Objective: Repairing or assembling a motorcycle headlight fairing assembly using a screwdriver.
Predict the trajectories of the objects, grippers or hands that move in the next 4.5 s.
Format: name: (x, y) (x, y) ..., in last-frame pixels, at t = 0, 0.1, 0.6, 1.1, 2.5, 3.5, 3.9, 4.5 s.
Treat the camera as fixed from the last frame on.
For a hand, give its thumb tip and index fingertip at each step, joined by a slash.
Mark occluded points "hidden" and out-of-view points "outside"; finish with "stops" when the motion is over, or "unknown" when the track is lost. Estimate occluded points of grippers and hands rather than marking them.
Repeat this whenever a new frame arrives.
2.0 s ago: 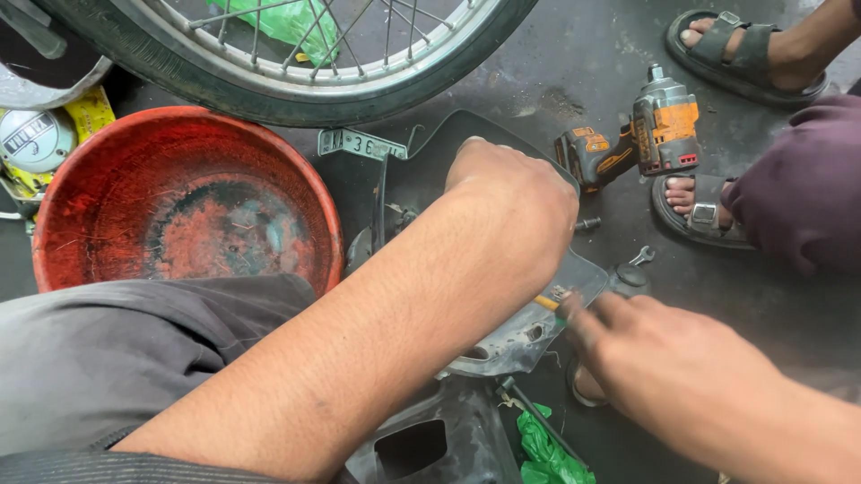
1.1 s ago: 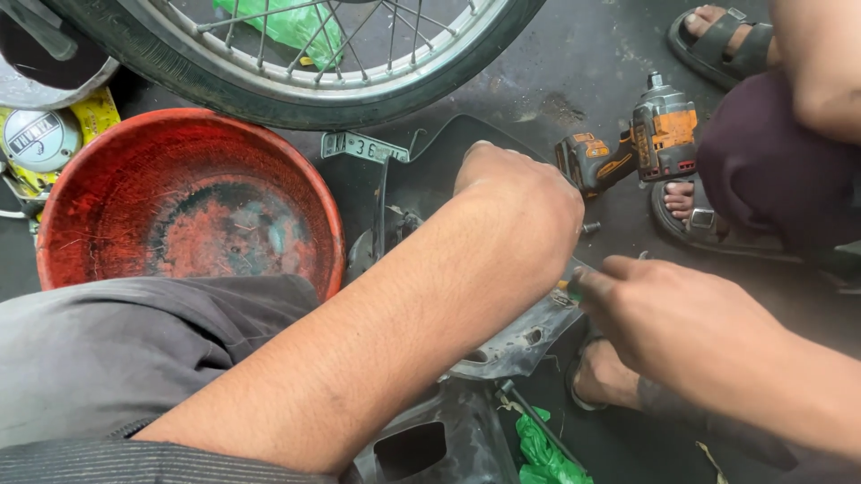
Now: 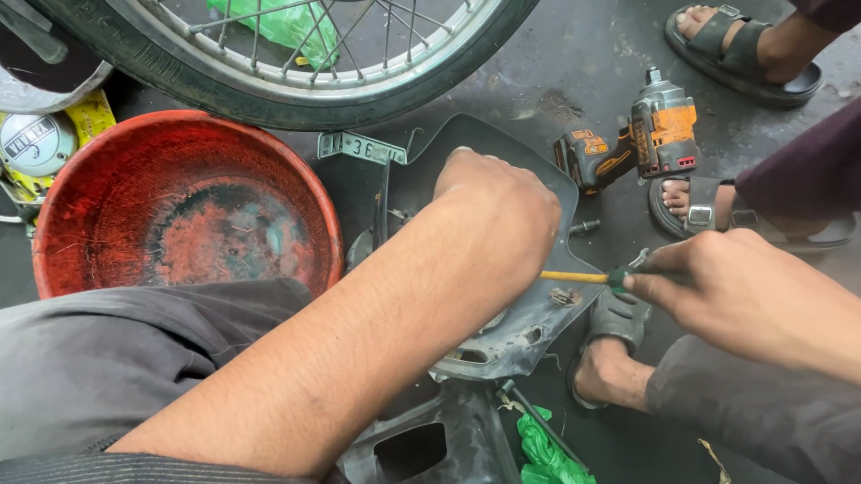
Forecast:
screwdriver with green handle and yellow shaft: (612, 280) (617, 278) (638, 291) (641, 309) (632, 316) (562, 374) stops
gray motorcycle headlight fairing: (500, 312) (501, 313) (505, 316) (504, 317) (504, 316) (500, 320) (501, 321) (509, 330)
right hand: (634, 289)/(644, 281) (647, 282)/(653, 293) (655, 315)/(660, 284) (656, 328)/(653, 304) (637, 322)/(630, 306) (571, 381)/(577, 400) (564, 377)/(562, 401) (564, 378)/(563, 403)

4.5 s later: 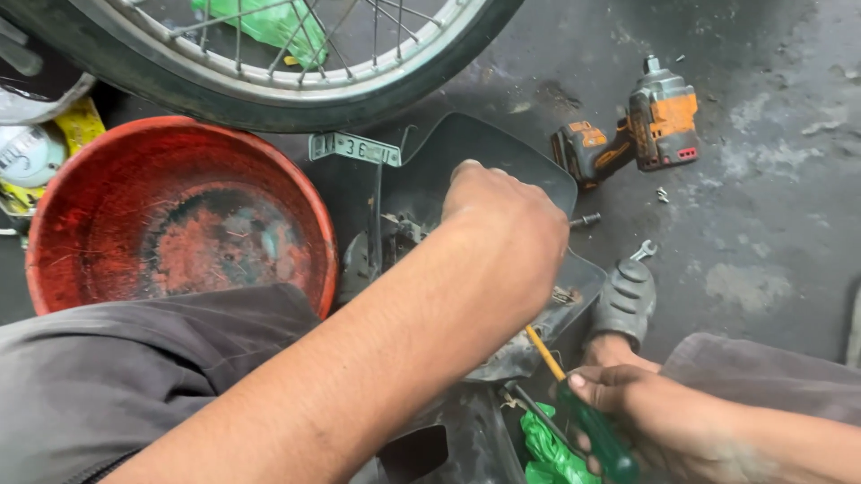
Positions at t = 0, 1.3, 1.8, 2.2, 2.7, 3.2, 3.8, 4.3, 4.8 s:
screwdriver with green handle and yellow shaft: (564, 383) (561, 384) (563, 397) (563, 376) (557, 379) (551, 361) (546, 395) (548, 401) (578, 337)
gray motorcycle headlight fairing: (511, 339) (506, 341) (511, 349) (513, 348) (496, 360) (498, 353) (487, 356) (491, 361) (487, 365)
left hand: (516, 293)/(519, 259) (515, 293)/(517, 257) (515, 291)/(518, 264) (511, 289)/(516, 261) (520, 288)/(520, 263) (515, 283)/(513, 260) (512, 290)/(510, 265) (512, 297)/(510, 268) (499, 296)/(507, 266)
right hand: (569, 383)/(568, 409) (573, 386)/(575, 395) (585, 401)/(602, 418) (572, 374)/(562, 389) (560, 372)/(555, 398) (555, 355)/(558, 381) (555, 371)/(555, 385) (558, 389)/(549, 415) (587, 370)/(581, 343)

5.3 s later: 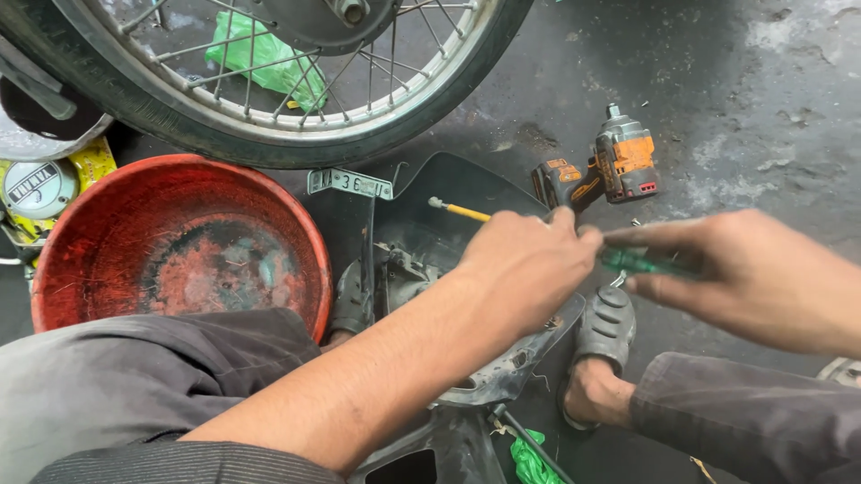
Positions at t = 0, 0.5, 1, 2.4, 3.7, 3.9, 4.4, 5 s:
screwdriver with green handle and yellow shaft: (599, 253) (585, 214) (538, 126) (591, 279) (554, 340) (556, 358) (548, 371) (538, 373)
gray motorcycle headlight fairing: (487, 352) (487, 352) (487, 352) (509, 264) (514, 254) (511, 258) (508, 268) (492, 274)
left hand: (549, 284)/(570, 245) (555, 232)/(561, 225) (564, 152)/(552, 152) (545, 218)/(543, 180) (552, 228)/(555, 197) (553, 229)/(560, 195) (546, 238)/(550, 202) (497, 220)/(507, 219)
right hand: (620, 291)/(603, 245) (663, 226)/(663, 163) (599, 297)/(605, 242) (612, 295)/(602, 276) (583, 394)/(564, 357) (595, 407)/(580, 387) (594, 425)/(561, 381) (583, 430)/(562, 399)

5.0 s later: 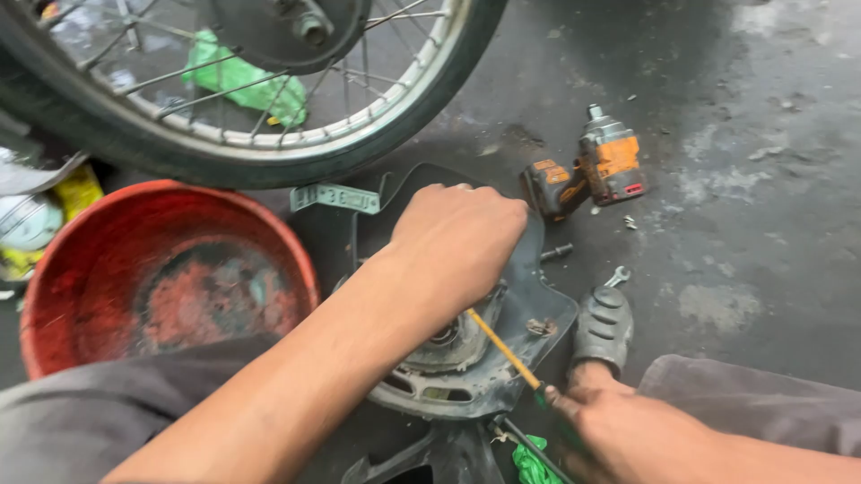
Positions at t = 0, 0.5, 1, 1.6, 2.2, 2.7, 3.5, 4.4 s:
screwdriver with green handle and yellow shaft: (540, 390) (601, 352) (636, 345) (625, 346) (613, 348) (621, 342) (588, 285) hidden
gray motorcycle headlight fairing: (468, 312) (480, 300) (484, 300) (481, 301) (478, 315) (479, 311) (470, 339) (464, 361)
left hand: (484, 245)/(494, 242) (467, 252)/(478, 248) (460, 251)/(464, 250) (468, 245)/(471, 248) (488, 247)/(490, 253) (490, 250)/(491, 254) (537, 237)/(538, 237) (536, 244)/(542, 242)
right hand: (586, 449)/(564, 416) (618, 382)/(609, 348) (642, 366)/(627, 332) (639, 365)/(617, 336) (636, 366)/(607, 333) (641, 359)/(614, 329) (609, 303)/(570, 272) (524, 323)/(513, 311)

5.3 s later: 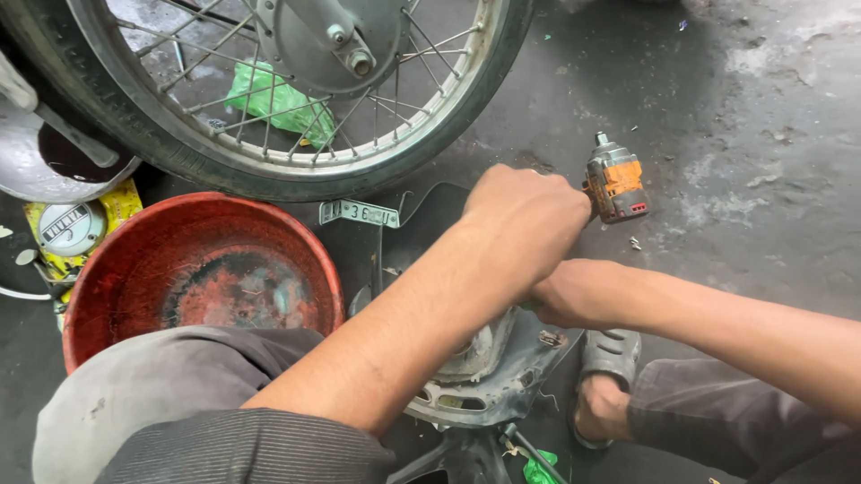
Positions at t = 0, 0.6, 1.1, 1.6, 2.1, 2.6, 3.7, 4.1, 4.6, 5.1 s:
screwdriver with green handle and yellow shaft: hidden (514, 299) (512, 300) (522, 304) (516, 319) (497, 341) (546, 340) (546, 336) (551, 327) (564, 331)
gray motorcycle headlight fairing: (490, 336) (487, 326) (483, 326) (486, 323) (481, 327) (475, 327) (482, 327) stops
left hand: (546, 238)/(550, 236) (537, 213)/(542, 211) (536, 216)/(542, 210) (539, 211)/(544, 209) (542, 215)/(544, 210) (543, 214)/(545, 212) (547, 218)/(547, 217) (549, 218)/(549, 217) stops
right hand: (546, 309)/(513, 299) (543, 303)/(512, 303) (538, 306)/(507, 306) (549, 311)/(513, 298) (541, 330)/(504, 313) (531, 351)/(494, 339) (584, 350)/(539, 337) (580, 350)/(537, 334) (586, 340)/(544, 328) (609, 333)/(564, 332)

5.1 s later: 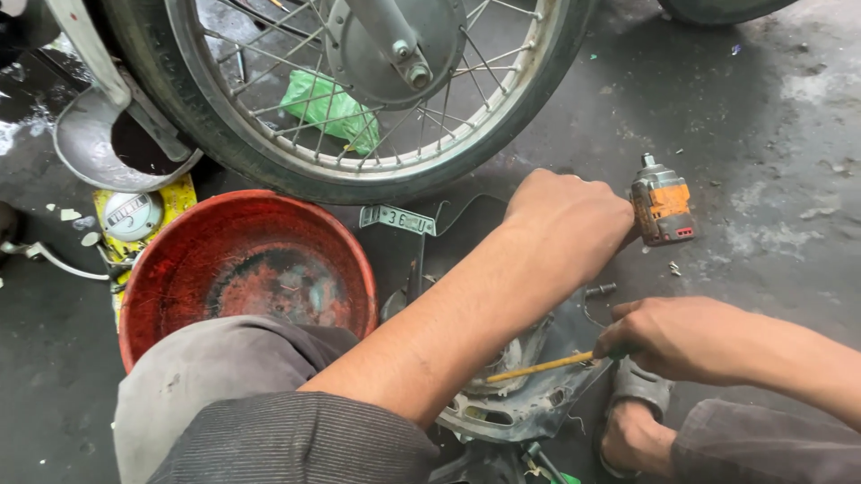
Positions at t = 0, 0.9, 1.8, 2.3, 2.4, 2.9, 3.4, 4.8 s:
screwdriver with green handle and yellow shaft: (597, 355) (627, 364) (607, 336) (585, 341) (585, 343) (570, 352) (566, 342) (555, 331)
right hand: (644, 361)/(597, 356) (652, 378)/(639, 370) (654, 356)/(613, 318) (610, 364)/(598, 317) (613, 366)/(600, 318) (581, 352)/(587, 319) (580, 341)/(580, 301) (568, 321)/(572, 292)

